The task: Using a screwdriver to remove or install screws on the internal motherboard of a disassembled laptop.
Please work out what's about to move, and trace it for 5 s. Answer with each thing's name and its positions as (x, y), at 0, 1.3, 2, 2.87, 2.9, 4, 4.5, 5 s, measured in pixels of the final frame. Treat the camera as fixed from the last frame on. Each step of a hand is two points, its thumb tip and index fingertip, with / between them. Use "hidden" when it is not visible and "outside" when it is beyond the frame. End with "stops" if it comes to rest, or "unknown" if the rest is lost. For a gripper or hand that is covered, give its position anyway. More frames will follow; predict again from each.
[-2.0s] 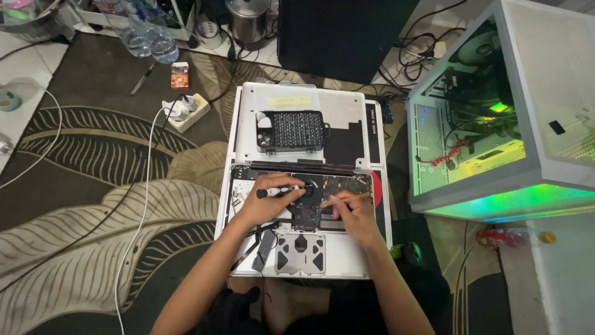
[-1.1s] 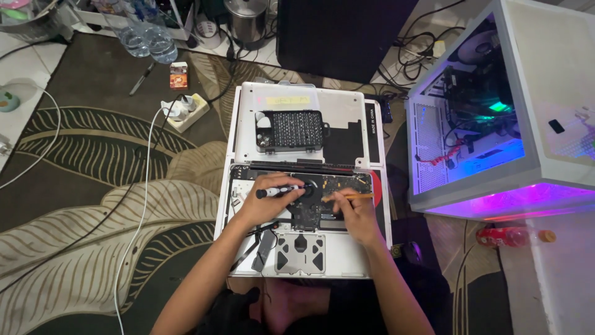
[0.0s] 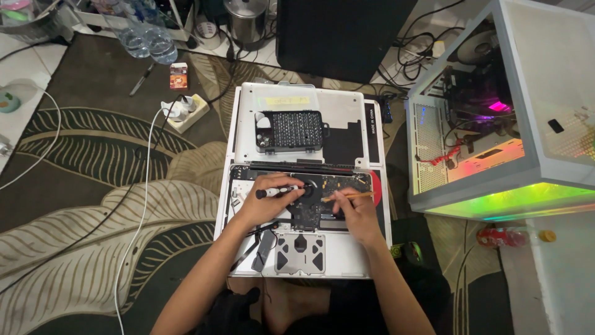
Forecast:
black and silver precision screwdriver: (276, 191) (276, 192) (298, 183) (292, 184) stops
small orange-handled brush: (348, 196) (348, 198) (361, 190) (354, 192) (358, 191) (363, 188) (365, 187) (369, 186)
left hand: (300, 194)/(304, 187) (300, 195)/(304, 187) (318, 187)/(322, 181) (312, 186)/(317, 180) stops
right hand: (336, 193)/(330, 201) (339, 194)/(333, 204) (348, 185)/(343, 188) (345, 188)/(339, 198) (345, 188)/(338, 197) (355, 183)/(348, 191) (357, 182)/(350, 191) (359, 181)/(352, 192)

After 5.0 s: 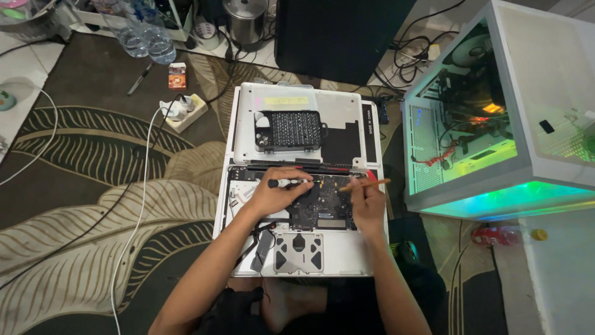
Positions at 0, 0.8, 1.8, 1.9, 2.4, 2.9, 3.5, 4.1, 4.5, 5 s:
black and silver precision screwdriver: (287, 182) (288, 182) (287, 183) (287, 183) (287, 182) (284, 181) (284, 176) (288, 165) (291, 161) (314, 145)
small orange-handled brush: (364, 185) (365, 187) (364, 186) (366, 186) (369, 184) (373, 189) (370, 186) (358, 161) stops
left hand: (308, 185)/(312, 179) (307, 186)/(312, 179) (307, 185)/(312, 179) (308, 185)/(312, 179) (307, 185)/(312, 179) (306, 183)/(311, 177) (304, 178)/(307, 172) (306, 165)/(309, 160) (305, 166)/(309, 163) (322, 152)/(324, 151)
right hand: (355, 181)/(347, 191) (355, 180)/(347, 190) (355, 179)/(348, 191) (356, 178)/(348, 189) (361, 177)/(352, 191) (363, 185)/(357, 193) (362, 176)/(353, 185) (351, 156)/(346, 162) stops

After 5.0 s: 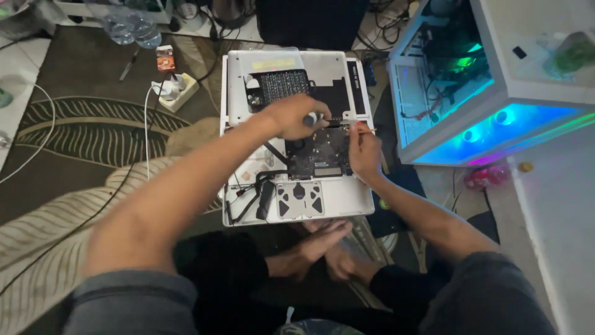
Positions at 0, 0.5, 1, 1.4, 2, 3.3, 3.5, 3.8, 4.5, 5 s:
black and silver precision screwdriver: (314, 118) (308, 160) (306, 176) (303, 156) (313, 162) (309, 154) stops
small orange-handled brush: (361, 130) (394, 215) (392, 191) (400, 177) (387, 174) (380, 180) (382, 179) (379, 179) (369, 178) (364, 185)
left hand: (324, 125)/(325, 123) (318, 154)/(329, 143) (331, 172)/(335, 165) (329, 150)/(334, 146) (341, 160)/(346, 156) (333, 165)/(337, 161) (331, 161)/(337, 156) (331, 163)/(338, 159) stops
right hand: (353, 128)/(350, 134) (377, 220)/(378, 223) (379, 182)/(369, 188) (388, 168)/(376, 174) (387, 163)/(371, 171) (370, 172)/(359, 181) (373, 168)/(363, 176) (371, 171)/(359, 182) (357, 173)/(349, 192) (351, 180)/(346, 195)

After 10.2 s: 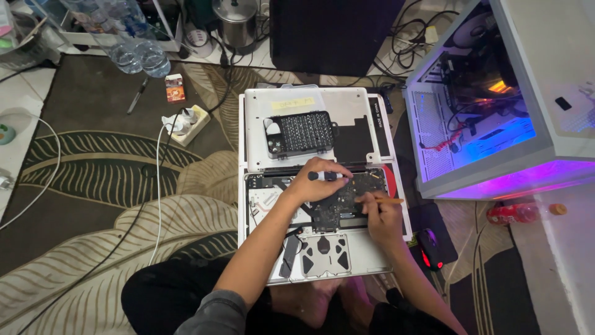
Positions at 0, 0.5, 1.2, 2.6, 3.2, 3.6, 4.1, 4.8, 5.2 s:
small orange-handled brush: (379, 200) (381, 198) (367, 206) (371, 203) (378, 203) (368, 197) stops
right hand: (368, 194)/(359, 205) (372, 191)/(363, 206) (351, 202)/(348, 212) (360, 203)/(355, 217) (364, 200)/(357, 213) (355, 194)/(348, 206) (354, 196)/(351, 213) (350, 198)/(348, 212) (350, 195)/(348, 209)

